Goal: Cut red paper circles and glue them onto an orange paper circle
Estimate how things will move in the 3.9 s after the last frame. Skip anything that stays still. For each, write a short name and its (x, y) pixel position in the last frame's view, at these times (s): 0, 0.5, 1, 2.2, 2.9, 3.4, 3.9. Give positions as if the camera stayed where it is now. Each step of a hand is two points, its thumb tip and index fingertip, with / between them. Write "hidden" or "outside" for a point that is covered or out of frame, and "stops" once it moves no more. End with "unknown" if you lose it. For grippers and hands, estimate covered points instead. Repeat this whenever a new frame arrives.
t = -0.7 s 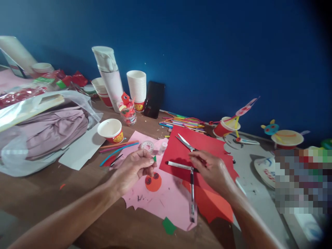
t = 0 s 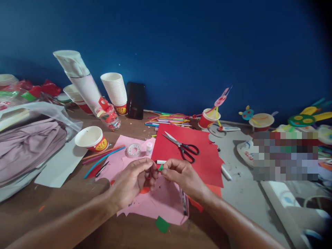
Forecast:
tiny green paper piece: (161, 167) (157, 173) (155, 174) (153, 175) (152, 175) (143, 167) (135, 160)
left hand: (154, 164)/(155, 170) (156, 173)/(154, 179) (154, 173)/(152, 180) (149, 171)/(149, 176) (145, 179)/(152, 174) (146, 179)/(154, 179) (134, 158)/(136, 158)
right hand: (162, 170)/(168, 176) (158, 175)/(163, 181) (156, 176)/(159, 180) (155, 175)/(160, 180) (156, 176)/(160, 182) (153, 176)/(156, 184) (153, 154)/(153, 146)

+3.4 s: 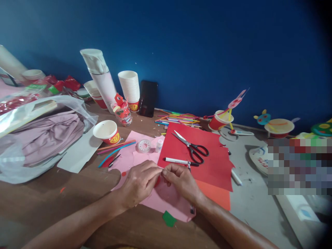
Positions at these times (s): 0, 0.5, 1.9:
tiny green paper piece: (154, 162) (146, 154) hidden
small white glue bottle: (159, 145) (159, 145) (170, 144)
left hand: (156, 173)/(164, 174) (146, 153)/(147, 153) (153, 163)/(154, 167)
right hand: (163, 171)/(166, 179) (163, 150)/(163, 143) (175, 146)/(170, 137)

